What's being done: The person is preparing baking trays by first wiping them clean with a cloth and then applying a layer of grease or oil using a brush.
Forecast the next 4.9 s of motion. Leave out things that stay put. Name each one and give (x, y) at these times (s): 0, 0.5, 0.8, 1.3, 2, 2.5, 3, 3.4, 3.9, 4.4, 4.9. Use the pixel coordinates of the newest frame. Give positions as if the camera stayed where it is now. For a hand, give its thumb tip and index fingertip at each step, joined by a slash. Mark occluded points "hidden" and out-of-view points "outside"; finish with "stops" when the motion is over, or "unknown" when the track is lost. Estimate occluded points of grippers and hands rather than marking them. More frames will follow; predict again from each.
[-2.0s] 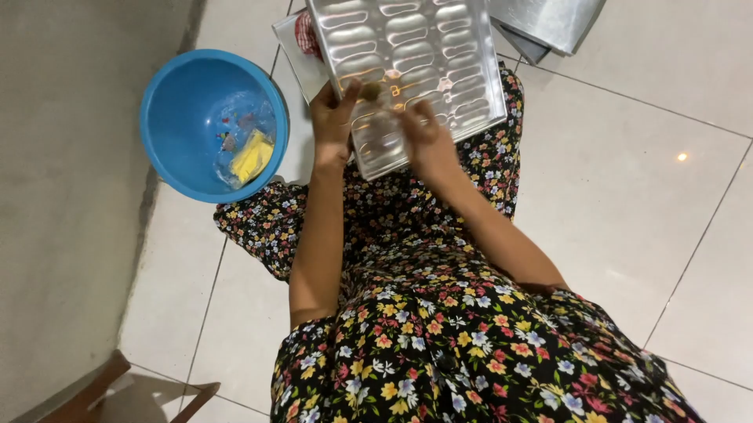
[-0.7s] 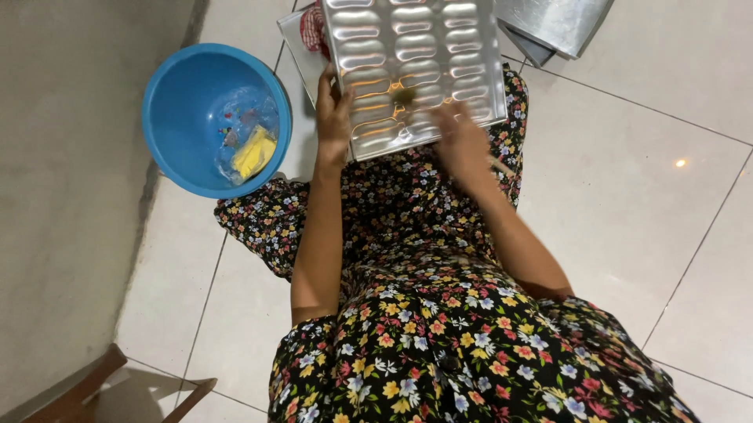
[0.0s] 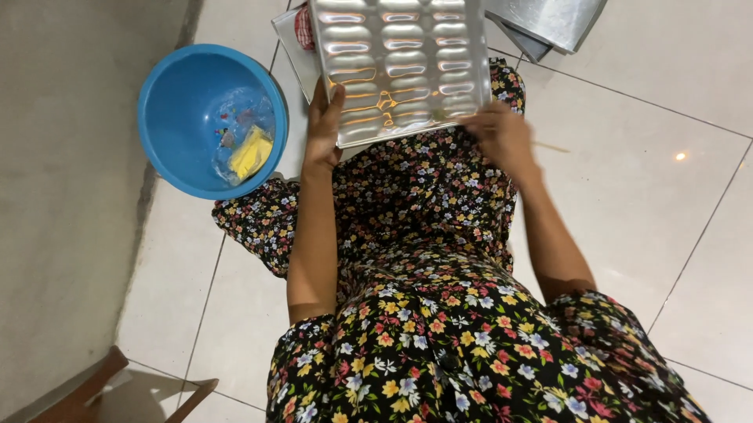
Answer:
metal baking tray with oval molds: (402, 49) (394, 45) (413, 30) outside (612, 17) (589, 9) outside stops
wooden-handled pastry brush: (504, 133) (437, 120) (534, 69) (690, 35) (737, 32) (673, 11) (381, 5) (261, 45) (213, 160) (172, 148) (172, 148)
red and white checkered cloth: (304, 27) (304, 27) (304, 27) (304, 27) (304, 27) (304, 27) (304, 27) (304, 27) (304, 27) (359, 60) (311, 59)
flat metal tray with blue underside: (299, 49) (299, 49) (299, 49) (299, 49) (299, 49) (299, 49) (310, 46) (368, 49) (337, 87) (372, 61) (319, 92)
left hand: (344, 87)/(329, 70) (333, 90)/(318, 81) (339, 111)/(340, 66) (497, 102)/(502, 51) (520, 95)/(507, 85) (527, 84)/(512, 74) (304, 65)/(282, 47) (324, 81)/(300, 68) (279, 94)/(256, 88) (322, 95)/(327, 97) (277, 101)/(289, 104)
right hand: (473, 126)/(467, 125) (404, 113)/(393, 105) (505, 46)/(502, 36) (652, 44)/(664, 19) (703, 18)/(706, 5) outside (353, 25)/outside (312, 53)/(286, 26) (249, 153)/(228, 149) (313, 91)/(325, 34) (278, 83)/(277, 33)

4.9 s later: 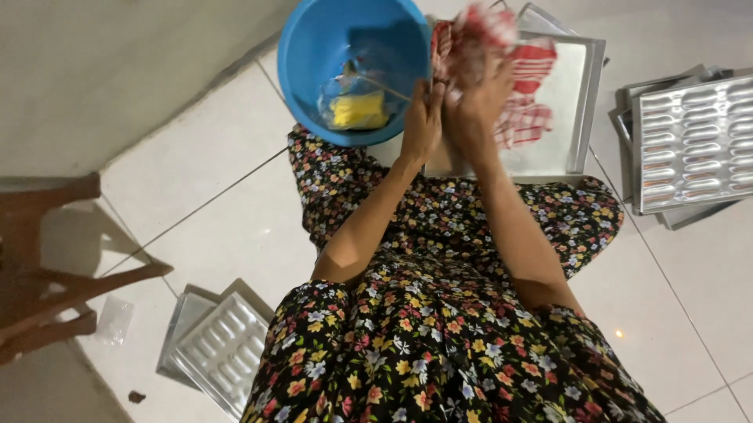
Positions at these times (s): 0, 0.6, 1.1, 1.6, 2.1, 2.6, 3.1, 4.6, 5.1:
red and white checkered cloth: (494, 76) (488, 87) (492, 116) (502, 116) (450, 142) (517, 105) (515, 96) (457, 138) (463, 125)
flat metal tray with blue underside: (514, 106) (472, 110) (452, 84) (440, 79) (441, 71) (477, 141) (477, 131) (461, 80) (495, 79)
left hand: (441, 89)/(439, 97) (405, 98)/(407, 107) (382, 71)/(389, 77) (366, 59)/(372, 72) (392, 84)/(401, 90) (449, 131)/(449, 119) (452, 122)/(444, 101) (432, 50)/(412, 16) (421, 70)/(428, 50)
right hand: (440, 75)/(475, 40) (446, 77)/(448, 54) (466, 135)/(462, 129) (475, 129)/(482, 129) (420, 152)/(423, 132) (496, 84)/(507, 63) (495, 83)/(516, 60) (445, 147)/(453, 153) (448, 118)/(447, 109)

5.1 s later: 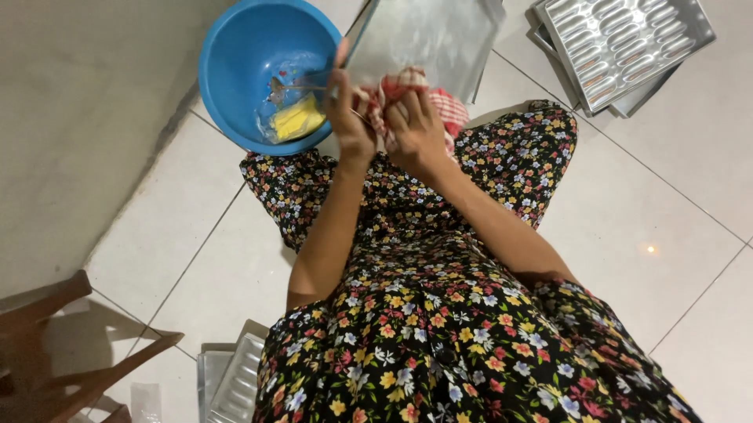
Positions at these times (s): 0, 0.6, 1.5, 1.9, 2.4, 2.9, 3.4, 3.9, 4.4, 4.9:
red and white checkered cloth: (412, 108) (422, 107) (408, 127) (476, 67) (452, 63) (450, 63) (470, 65) (416, 112) (401, 117) (409, 99)
flat metal tray with blue underside: (421, 59) (384, 68) (395, 56) (420, 76) (446, 98) (453, 107) (429, 84) (391, 64) (397, 60) (419, 55)
left hand: (340, 73)/(343, 48) (330, 76)/(326, 70) (356, 75)/(375, 103) (388, 99)/(398, 115) (411, 111)/(418, 118) (419, 114)/(427, 128) (392, 101)/(396, 118) (344, 74)/(331, 54) (351, 39)/(349, 31) (361, 65)/(353, 23)
right hand: (385, 112)/(381, 104) (406, 110)/(413, 119) (384, 156)/(390, 147) (452, 53)/(472, 33) (428, 48)/(426, 19) (432, 42)/(434, 15) (452, 41)/(461, 14) (391, 128)/(399, 89) (379, 154)/(381, 146) (382, 121)/(387, 104)

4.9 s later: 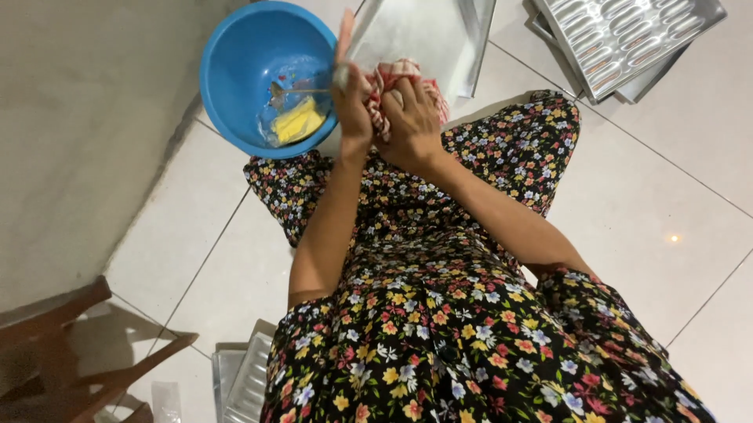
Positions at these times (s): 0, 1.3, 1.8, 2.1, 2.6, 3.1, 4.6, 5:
red and white checkered cloth: (402, 94) (464, 77) (402, 116) (413, 108) (430, 51) (450, 48) (481, 153) (471, 160)
flat metal tray with blue underside: (409, 49) (382, 62) (369, 49) (410, 52) (440, 77) (455, 96) (465, 98) (454, 84)
left hand: (351, 62)/(341, 21) (352, 143)/(314, 59) (312, 62)/(323, 50) (385, 71)/(352, 48) (396, 98)/(401, 71) (406, 114)/(419, 103) (471, 141)/(485, 127) (479, 131)/(470, 87)
right hand: (376, 118)/(380, 101) (440, 85)/(443, 85) (384, 151)/(384, 131) (375, 146)/(379, 118) (401, 72)/(396, 46) (415, 60)/(429, 40) (457, 71)/(470, 82) (469, 143)/(467, 143)

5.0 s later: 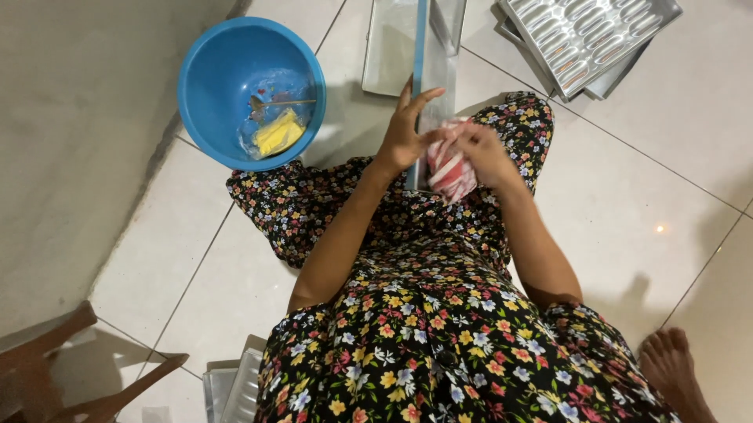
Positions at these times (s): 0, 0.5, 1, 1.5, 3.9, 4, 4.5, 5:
red and white checkered cloth: (452, 162) (458, 166) (352, 168) (337, 83) (461, 144) (483, 179) (412, 96) (429, 99)
flat metal tray with blue underside: (431, 88) (445, 92) (433, 71) (373, 126) (427, 128) (462, 101) (456, 118) (480, 126)
left hand: (458, 133)/(447, 90) (460, 149)/(459, 113) (300, 110)/(268, 95) (369, 72)/(362, 79) (499, 128)/(506, 95) (523, 183)/(529, 147) (417, 131)/(391, 112) (414, 114)/(405, 101)
right hand: (449, 145)/(448, 145) (434, 86)/(443, 77) (460, 60)/(451, 37) (397, 110)/(390, 114) (544, 94)/(492, 105) (555, 69)/(520, 76) (529, 97)/(502, 124) (564, 108)/(529, 125)

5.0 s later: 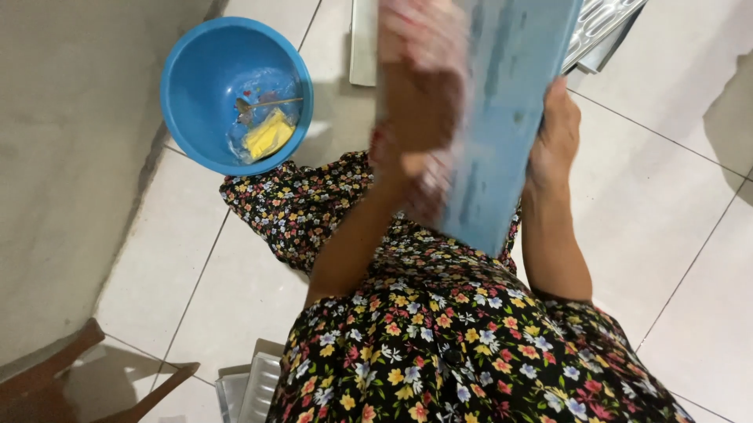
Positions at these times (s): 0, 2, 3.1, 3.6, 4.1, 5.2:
red and white checkered cloth: (421, 88) (440, 75) (475, 113) (496, 120) (505, 139) (382, 126)
flat metal tray with blue underside: (473, 112) (455, 116) (466, 96) (453, 94) (476, 86) (458, 151)
left hand: (407, 105)/(398, 92) (449, 118)/(418, 120) (506, 115)/(509, 74) (530, 139)/(532, 99) (549, 156)/(551, 104) (402, 141)/(384, 80)
right hand: (558, 86)/(524, 107) (543, 100)/(526, 98) (559, 74)/(526, 97) (538, 96)/(564, 75) (579, 78)/(537, 99) (383, 155)/(399, 100)

